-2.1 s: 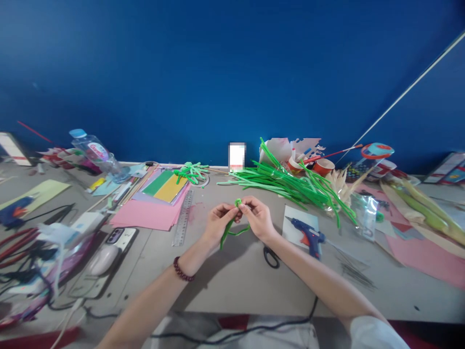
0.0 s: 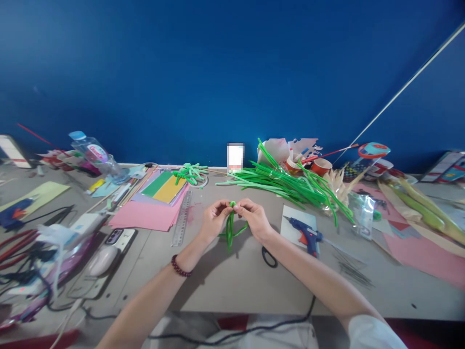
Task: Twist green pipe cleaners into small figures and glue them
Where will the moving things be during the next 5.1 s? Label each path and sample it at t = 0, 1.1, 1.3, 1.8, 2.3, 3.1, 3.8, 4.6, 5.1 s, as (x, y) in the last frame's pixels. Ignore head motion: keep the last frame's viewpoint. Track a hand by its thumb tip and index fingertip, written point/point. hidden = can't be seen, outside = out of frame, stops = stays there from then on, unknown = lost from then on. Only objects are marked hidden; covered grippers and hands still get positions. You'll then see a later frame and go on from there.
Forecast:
left hand: (235, 208)/(231, 208) (232, 206)/(233, 212) (232, 207)/(233, 214) (232, 206)/(236, 211) (239, 212)/(234, 215) (232, 206)/(231, 204) (234, 209)/(230, 211) (235, 209)/(234, 214) (236, 211)/(236, 217)

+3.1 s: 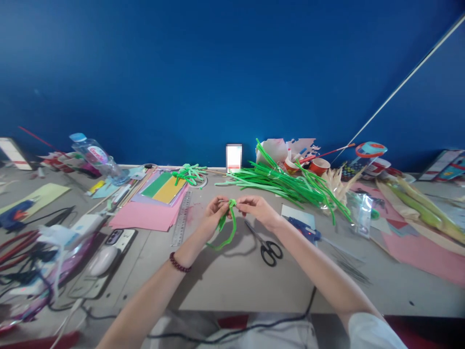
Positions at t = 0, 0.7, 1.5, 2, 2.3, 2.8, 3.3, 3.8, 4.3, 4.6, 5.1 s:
left hand: (230, 206)/(229, 203) (232, 209)/(229, 211) (234, 208)/(233, 213) (235, 210)/(235, 216) (230, 206)/(235, 209) (234, 208)/(234, 209) (235, 211)/(234, 215) stops

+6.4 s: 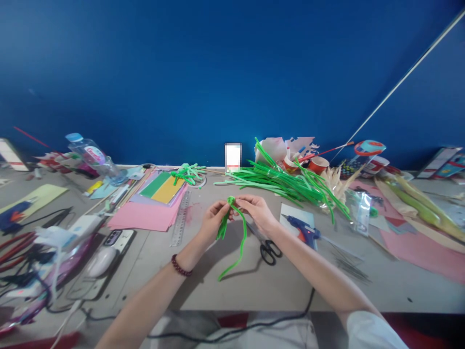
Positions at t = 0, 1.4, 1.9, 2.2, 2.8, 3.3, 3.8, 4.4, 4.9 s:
green pipe cleaner figure: (230, 215) (233, 219) (231, 221) (230, 219) (230, 208) (230, 206) (228, 210) (229, 211) (222, 209)
right hand: (236, 201)/(231, 202) (237, 205)/(232, 202) (238, 203)/(232, 202) (238, 201)/(234, 198) (236, 203)/(234, 202) (236, 202)/(232, 202) (235, 206)/(233, 202) (236, 206)/(233, 205) (242, 198)/(236, 194)

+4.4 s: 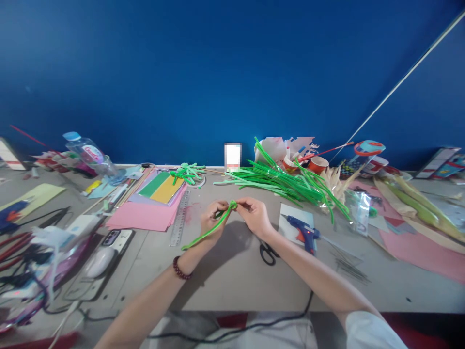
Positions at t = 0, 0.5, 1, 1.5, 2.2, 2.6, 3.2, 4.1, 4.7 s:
right hand: (236, 206)/(233, 205) (241, 198)/(236, 194) (232, 210)/(229, 203) (232, 217)/(226, 207) (238, 211)/(233, 213) (238, 207)/(235, 209) (238, 206)/(234, 208) (235, 205)/(234, 205) (240, 198)/(238, 197)

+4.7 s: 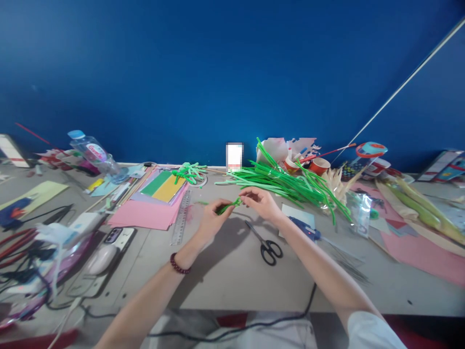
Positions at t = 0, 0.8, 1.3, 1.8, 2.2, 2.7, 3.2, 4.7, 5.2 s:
right hand: (241, 198)/(239, 197) (240, 206)/(236, 208) (240, 206)/(235, 207) (240, 205)/(235, 208) (240, 206)/(234, 208) (240, 206)/(233, 207) (242, 200)/(236, 196) (237, 205)/(238, 211) (235, 204)/(235, 212)

